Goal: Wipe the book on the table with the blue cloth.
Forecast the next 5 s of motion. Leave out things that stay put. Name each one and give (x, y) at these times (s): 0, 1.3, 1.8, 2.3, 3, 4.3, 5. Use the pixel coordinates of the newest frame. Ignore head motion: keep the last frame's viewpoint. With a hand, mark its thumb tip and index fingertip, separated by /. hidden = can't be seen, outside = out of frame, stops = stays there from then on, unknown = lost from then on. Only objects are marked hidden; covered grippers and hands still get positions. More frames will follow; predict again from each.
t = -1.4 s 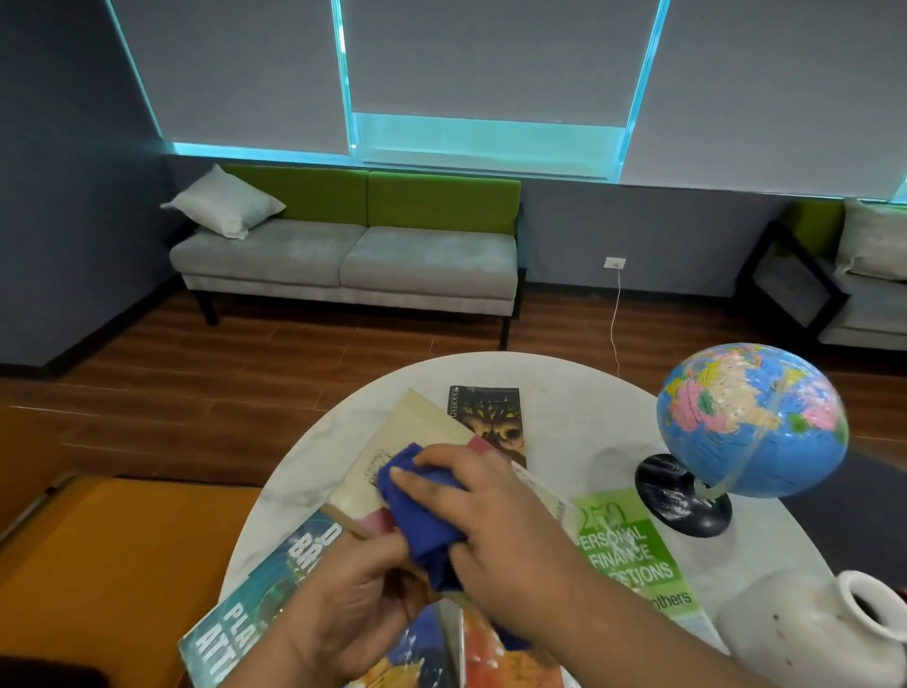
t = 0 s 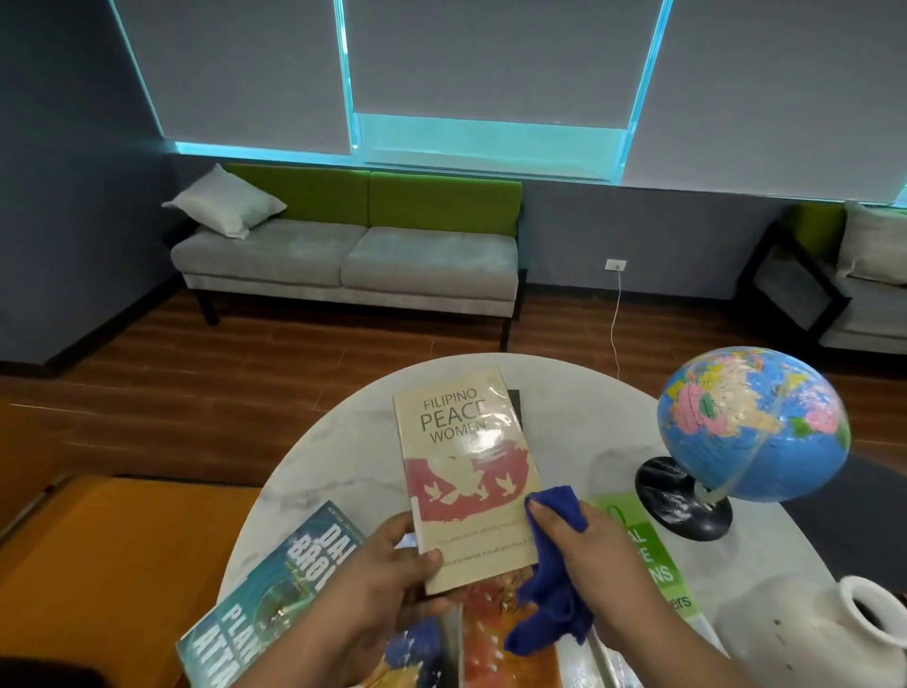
beige and red Filipino Peace Women book: (468, 479) (483, 426) (482, 428) (485, 426) stops
blue cloth: (553, 570) (543, 531) (533, 530) (537, 530) (544, 493) (540, 495) (490, 606)
teal Dale Brown Plan of Attack book: (272, 603) (272, 603) (272, 603) (272, 603) hidden (295, 645) (319, 606)
left hand: (443, 563)/(439, 522) (449, 465)/(451, 445) (458, 478)/(447, 427) (466, 471)/(450, 441) (470, 471)/(460, 426) (332, 510)/(334, 491) (207, 620)/(211, 649)
right hand: (532, 507)/(530, 519) (523, 496)/(516, 469) (508, 483)/(512, 460) (523, 494)/(533, 454) (537, 473)/(507, 437) (537, 473)/(525, 467) (472, 577)/(461, 567)

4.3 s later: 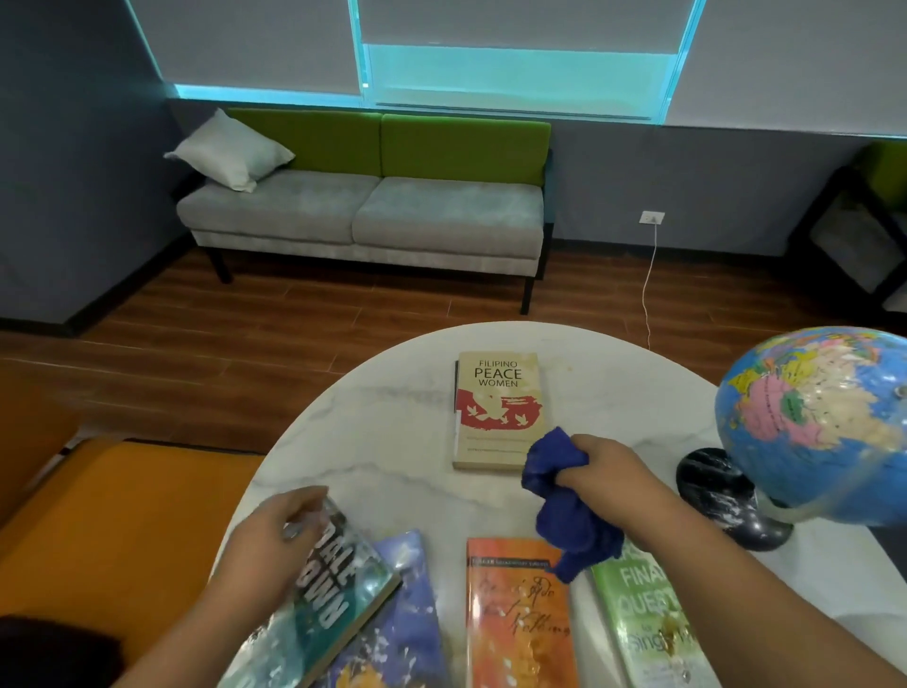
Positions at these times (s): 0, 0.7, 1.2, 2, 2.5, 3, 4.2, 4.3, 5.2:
blue cloth: (567, 504) (503, 659) (508, 682) (480, 629) (540, 629) (503, 606) (414, 665) outside (421, 651)
teal Dale Brown Plan of Attack book: (309, 610) (295, 619) (321, 664) (410, 566) (432, 569) (435, 582) (440, 532) (437, 536) (419, 504)
left hand: (322, 512)/(326, 489) (178, 638)/(186, 668) outside outside/(369, 602) outside/(391, 600) outside/(408, 600) outside/(430, 566) (392, 633)/(429, 557) (371, 579)/(407, 530)
right hand: (564, 477)/(549, 469) (480, 618)/(467, 606) (486, 623)/(468, 603) (508, 660)/(451, 581) (563, 613)/(503, 587) (522, 630)/(469, 576) outside/(371, 642) outside outside/(377, 640)

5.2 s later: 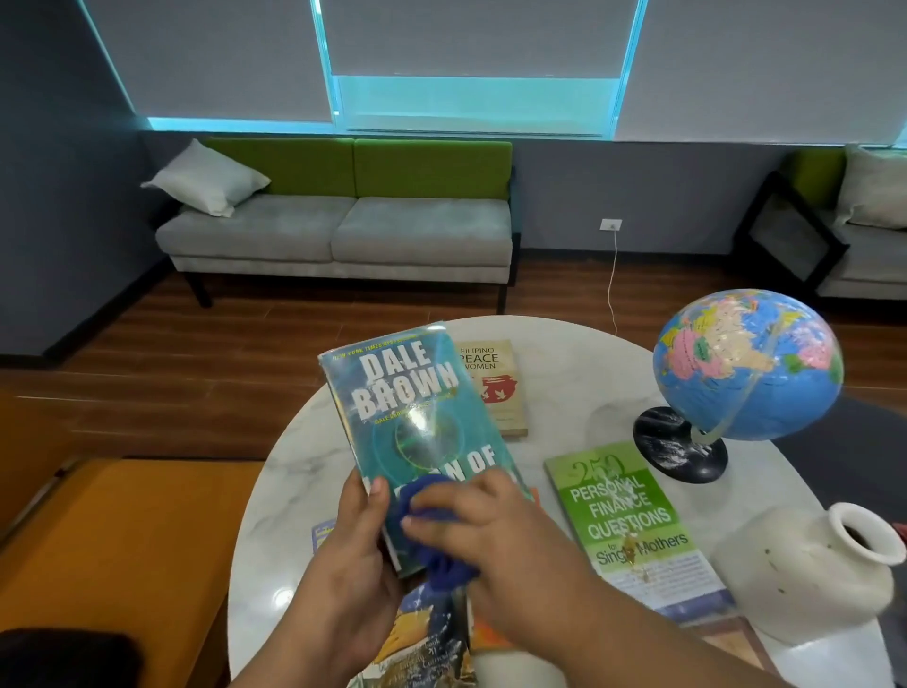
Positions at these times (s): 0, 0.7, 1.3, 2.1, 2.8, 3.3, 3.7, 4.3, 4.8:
blue cloth: (431, 531) (458, 476) (457, 469) (479, 457) (475, 476) (416, 539) (407, 530) (488, 433) (535, 422)
teal Dale Brown Plan of Attack book: (419, 443) (406, 488) (424, 507) (459, 518) (465, 519) (465, 515) (471, 523) (455, 535) (423, 524)
left hand: (390, 480)/(414, 451) (420, 636)/(436, 496) (433, 588)/(450, 503) (445, 584)/(451, 484) (447, 580)/(451, 476) (457, 614)/(459, 505) (445, 627)/(456, 513) (431, 626)/(429, 496) (402, 601)/(402, 490)
right hand: (447, 561)/(398, 524) (473, 481)/(428, 433) (475, 479)/(424, 431) (503, 472)/(450, 421) (495, 492)/(439, 447) (440, 560)/(374, 526) (430, 555)/(369, 509) (504, 446)/(477, 376) (549, 410)/(505, 369)

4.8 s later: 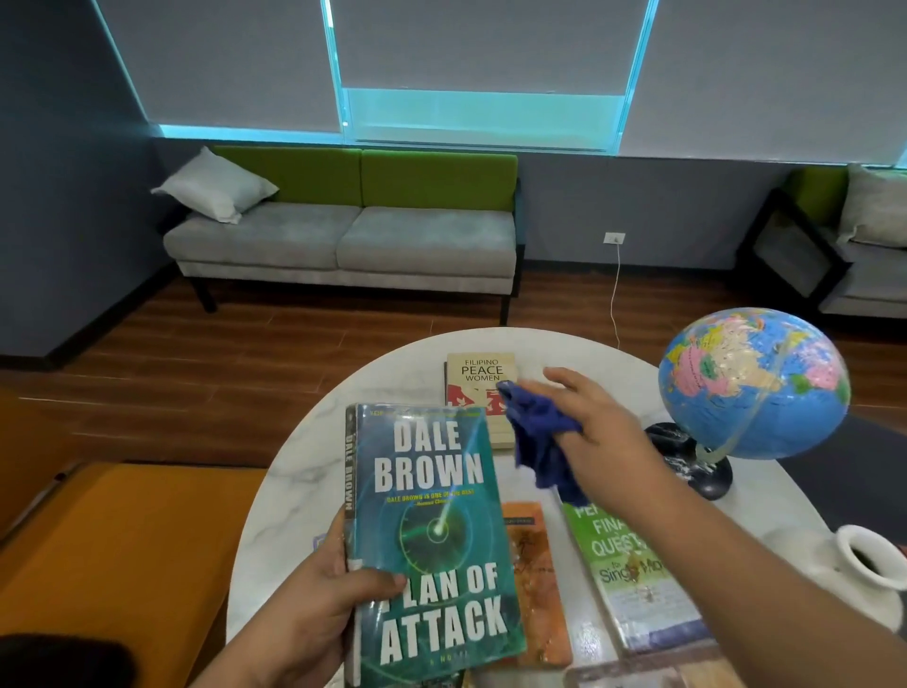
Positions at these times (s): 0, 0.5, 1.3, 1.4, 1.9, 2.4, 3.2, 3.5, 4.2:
blue cloth: (541, 437) (572, 450) (434, 445) (423, 475) (417, 478) (420, 441) (416, 423) (419, 408) (468, 386)
teal Dale Brown Plan of Attack book: (429, 539) (425, 545) (411, 531) (433, 529) (444, 511) (446, 504) (482, 478) (477, 523) (429, 467)
left hand: (408, 617)/(407, 503) (411, 618)/(405, 512) (421, 611)/(424, 483) (422, 613)/(435, 488) (382, 463)/(458, 475) (447, 583)/(444, 458) (423, 516)/(402, 438) (466, 564)/(450, 475) (420, 461)/(445, 435)
right hand: (556, 425)/(512, 383) (563, 354)/(556, 364) (406, 558)/(382, 487) (405, 583)/(366, 515) (395, 582)/(360, 515) (419, 551)/(389, 474) (387, 498)/(367, 477) (418, 445)/(391, 407) (448, 436)/(454, 378)

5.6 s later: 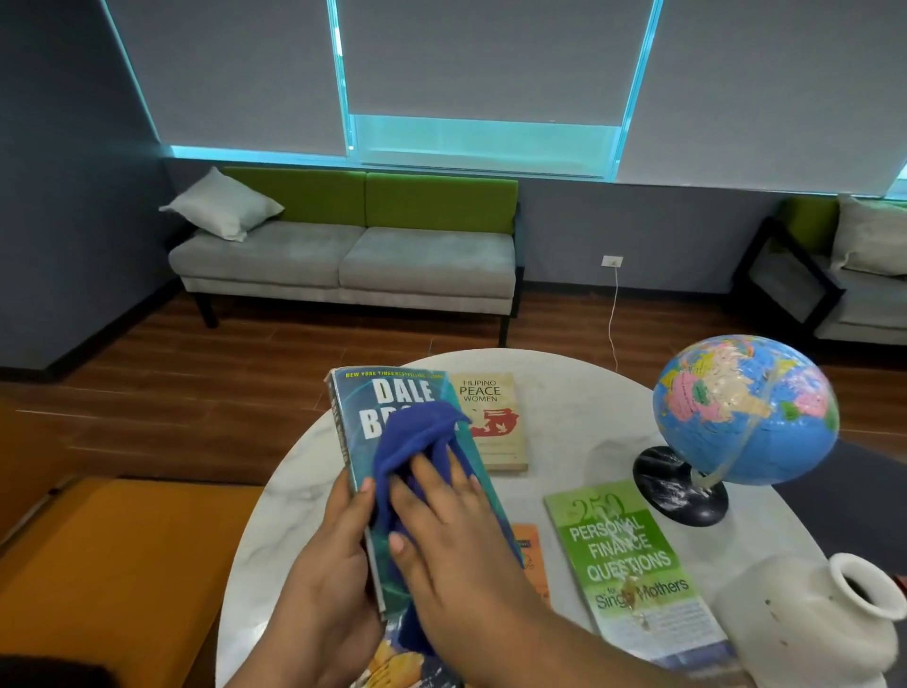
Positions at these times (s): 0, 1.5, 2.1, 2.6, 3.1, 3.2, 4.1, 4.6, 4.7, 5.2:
blue cloth: (418, 454) (559, 565) (514, 583) hidden hidden hidden (307, 478) (283, 544) stops
teal Dale Brown Plan of Attack book: (414, 485) (452, 483) (417, 468) (470, 512) (430, 462) (432, 445) (494, 413) (485, 412) stops
left hand: (381, 473)/(406, 442) (402, 491)/(404, 463) (369, 480)/(410, 474) (418, 510)/(470, 526) (380, 457)/(415, 463) (370, 441)/(410, 445) (286, 463)/(288, 446) (254, 529)/(263, 499) (256, 531)/(268, 500) (259, 533)/(271, 502)
right hand: (390, 522)/(377, 452) (504, 436)/(440, 467) (520, 451)/(454, 496) (484, 495)/(512, 528) (480, 501)/(468, 490) (490, 483)/(474, 465) (533, 427)/(535, 430) (515, 426)/(517, 426) stops

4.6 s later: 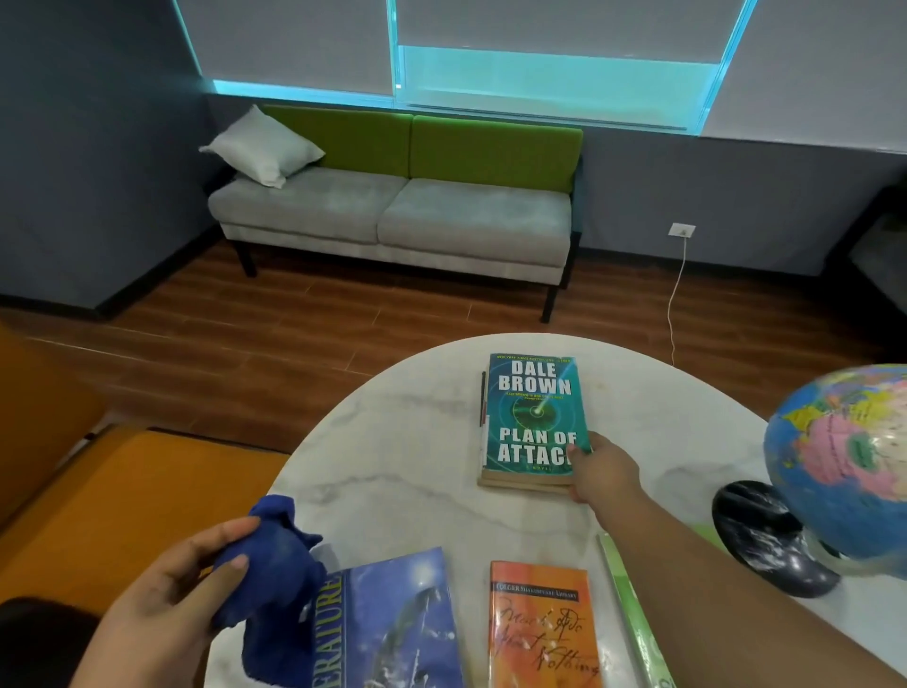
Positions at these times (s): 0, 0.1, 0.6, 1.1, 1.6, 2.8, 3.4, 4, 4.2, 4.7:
blue cloth: (276, 584) (278, 584) (280, 585) (339, 571) (521, 676) outside outside outside outside outside
left hand: (244, 561)/(255, 526) (246, 564)/(261, 528) (248, 570)/(263, 534) (319, 565)/(341, 502) outside/(329, 653) outside stops
right hand: (569, 441)/(570, 439) (571, 445)/(570, 438) (569, 444)/(570, 442) (459, 477)/(430, 479) (520, 638)/(510, 587) outside outside outside outside outside

